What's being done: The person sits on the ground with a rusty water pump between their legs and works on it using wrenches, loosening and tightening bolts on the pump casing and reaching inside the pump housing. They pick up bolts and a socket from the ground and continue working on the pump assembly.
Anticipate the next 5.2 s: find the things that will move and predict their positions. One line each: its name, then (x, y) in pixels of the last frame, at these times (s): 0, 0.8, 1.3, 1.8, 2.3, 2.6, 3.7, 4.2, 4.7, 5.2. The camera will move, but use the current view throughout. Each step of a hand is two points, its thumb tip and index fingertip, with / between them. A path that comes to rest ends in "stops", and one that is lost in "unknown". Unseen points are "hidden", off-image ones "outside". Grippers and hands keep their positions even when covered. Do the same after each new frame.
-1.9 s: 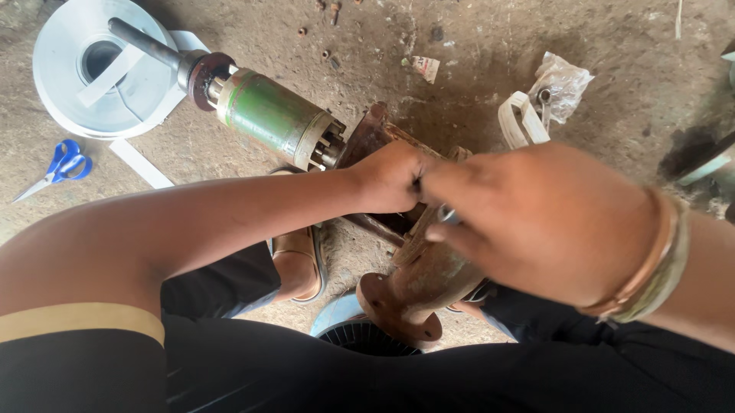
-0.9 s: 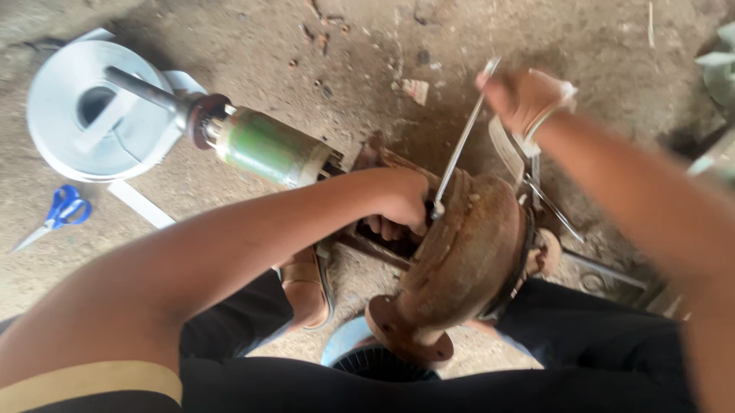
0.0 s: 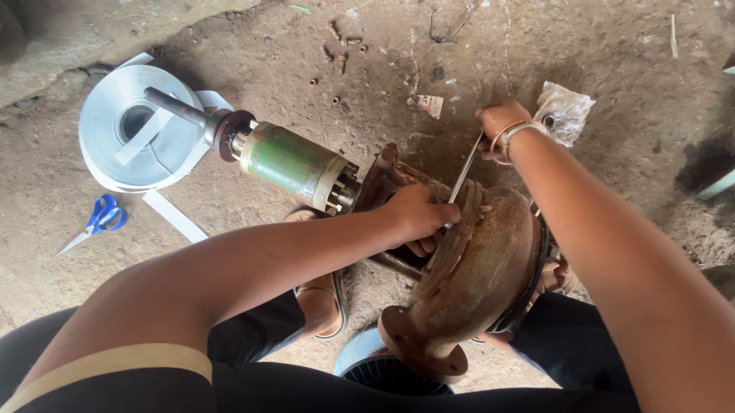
long silver ring wrench: (466, 170) (457, 168) (457, 151) (465, 197) (460, 247) (480, 215) (450, 134) (460, 235) (454, 225) (472, 170)
left hand: (458, 212)/(447, 226) (454, 212)/(441, 233) (448, 215)/(440, 228) (450, 235)/(448, 229) (447, 235)/(441, 222) (452, 233)/(449, 226) (447, 213)/(437, 228) (451, 234)/(454, 220) (449, 237)/(445, 226) (465, 207)/(459, 225)
right hand: (474, 105)/(476, 113) (456, 111)/(457, 113) (463, 91)/(472, 94) (469, 168)/(482, 148) (482, 277)/(474, 256) (492, 191)/(504, 171) (446, 75)/(458, 67) (486, 268)/(491, 250) (500, 235)/(514, 236) (467, 124)/(480, 131)

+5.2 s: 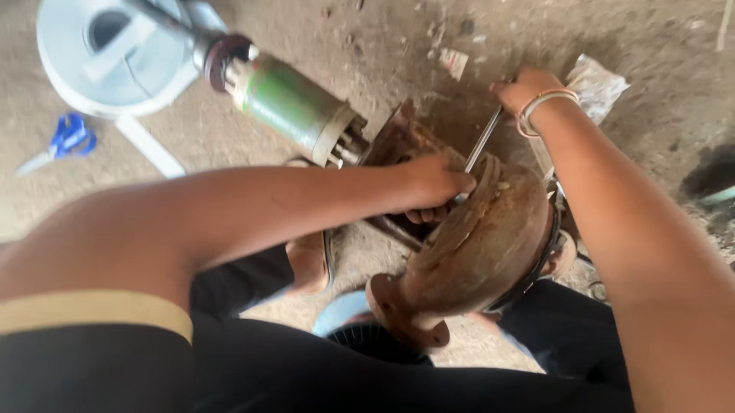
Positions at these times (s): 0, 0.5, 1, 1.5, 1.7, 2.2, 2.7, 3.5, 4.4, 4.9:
long silver ring wrench: (483, 140) (486, 127) (478, 99) (502, 175) (497, 175) (488, 217) (483, 171) (480, 141) (640, 113) (562, 149)
left hand: (475, 179)/(465, 196) (471, 153)/(438, 178) (466, 181)/(450, 184) (451, 194)/(459, 179) (447, 196)/(451, 188) (440, 197)/(457, 193) (445, 200)/(456, 196) (471, 187)/(448, 210) (465, 191)/(446, 201) (455, 184)/(442, 196)
right hand: (487, 88)/(499, 98) (512, 79)/(505, 86) (471, 19)/(479, 26) (517, 163)/(525, 145) (529, 171)/(527, 149) (467, 219)/(473, 205) (504, 200)/(509, 185) (485, 86)/(490, 85) (584, 59)/(581, 94) (562, 61)/(559, 90)

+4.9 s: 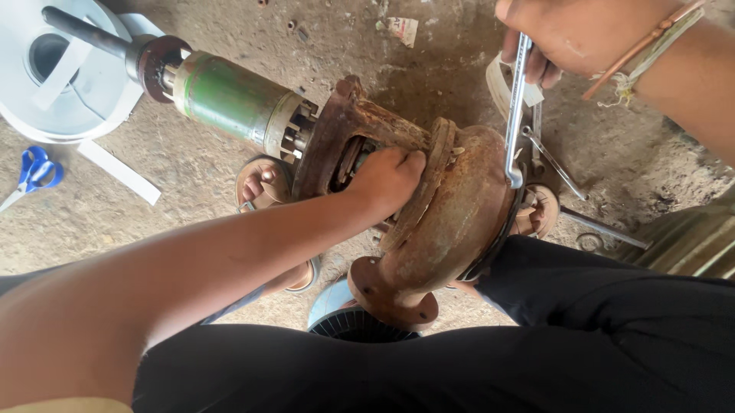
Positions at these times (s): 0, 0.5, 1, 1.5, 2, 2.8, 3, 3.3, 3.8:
long silver ring wrench: (518, 98) (527, 77) (535, 71) (550, 68) (553, 71) (553, 70) (554, 72) (555, 73) (562, 63)
rusty bolt: hidden hidden hidden hidden hidden hidden (406, 166) (407, 165) (412, 117)
left hand: (421, 154)/(413, 168) (424, 151)/(413, 164) (415, 147)/(411, 154) (424, 142)/(398, 152) (423, 139)/(396, 145) (422, 139)/(412, 147) (421, 142)/(414, 150) (419, 145)/(415, 151) (409, 90)/(387, 124)
right hand: (499, 1)/(506, 34) outside/(523, 20) outside/(544, 28) outside outside (554, 9)/(550, 4) (558, 12)/(552, 5) (561, 18)/(555, 2) (566, 9)/outside

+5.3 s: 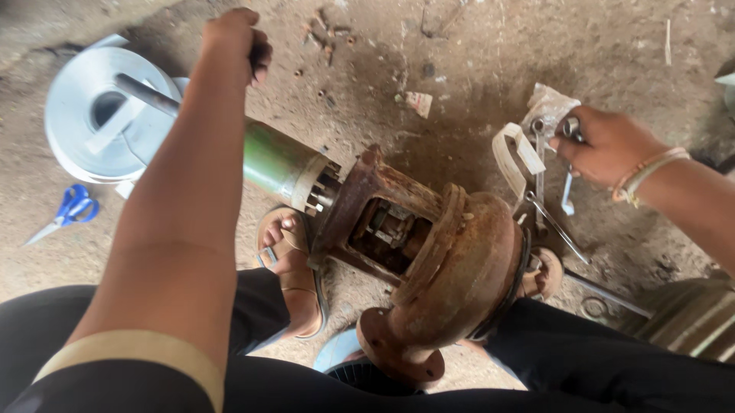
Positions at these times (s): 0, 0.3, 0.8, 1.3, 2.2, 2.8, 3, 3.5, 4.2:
long silver ring wrench: (571, 170) (582, 163) (591, 149) (607, 140) (596, 133) (574, 76) (511, 90) (414, 200) (393, 226)
slim open-ended steel wrench: (558, 227) (558, 227) (558, 227) (536, 215) (549, 222) stops
left hand: (253, 8)/(261, 34) (290, 13)/(298, 34) (370, 11)/(370, 36) (402, 183)/(375, 164) (394, 201)/(379, 179) (390, 197)/(379, 177) (379, 207)/(375, 192) (384, 246)/(383, 237) (391, 245)/(392, 228)
right hand: (552, 142)/(565, 138) (567, 140)/(585, 131) (601, 144)/(617, 132) (533, 232)/(538, 227) (588, 160)/(629, 126) (546, 116)/(549, 109) (492, 115)/(490, 117) (400, 220)/(403, 213) (400, 242)/(402, 233)

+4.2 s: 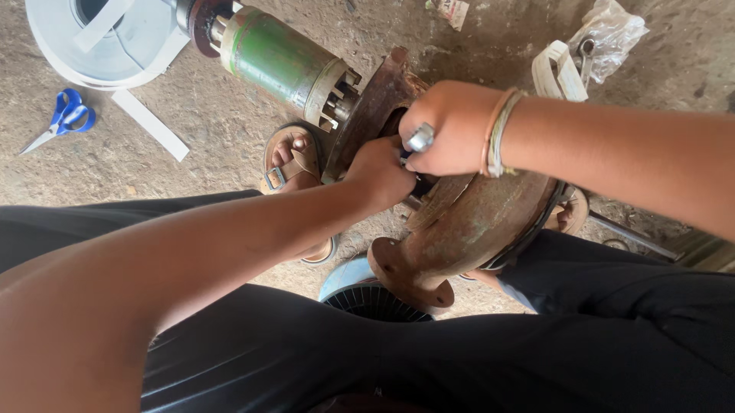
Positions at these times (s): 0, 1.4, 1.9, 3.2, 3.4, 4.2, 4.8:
long silver ring wrench: (415, 146) (463, 94) (452, 112) (438, 100) (410, 121) (380, 141) (443, 83)
left hand: (408, 171)/(410, 155) (406, 169)/(419, 143) (412, 160)/(421, 145) (408, 147)/(394, 146) (406, 139)/(395, 142) (396, 161)/(396, 152) (399, 161)/(399, 153)
right hand: (421, 163)/(424, 154) (452, 84)/(457, 36) (477, 96)/(503, 73) (471, 94)/(476, 80) (447, 90)/(436, 93) (386, 154)/(376, 146) (453, 31)/(455, 15)

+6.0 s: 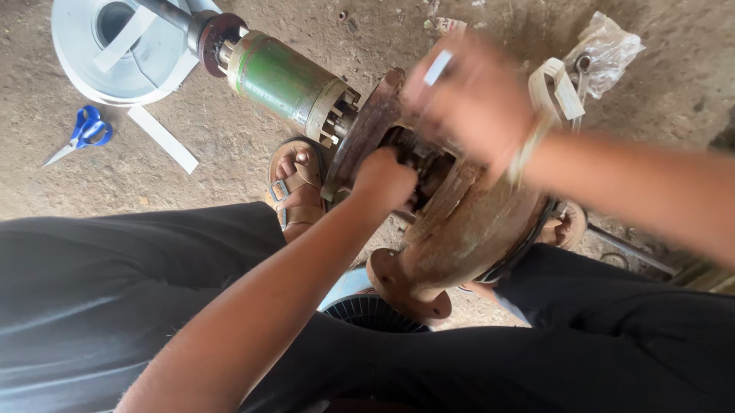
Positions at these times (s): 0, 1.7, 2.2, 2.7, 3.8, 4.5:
long silver ring wrench: (430, 89) hidden hidden outside outside outside
left hand: (405, 176)/(406, 167) (397, 159)/(385, 151) (403, 143)/(380, 140) (394, 143)/(373, 138) (399, 142)/(374, 139) (400, 145)/(369, 137)

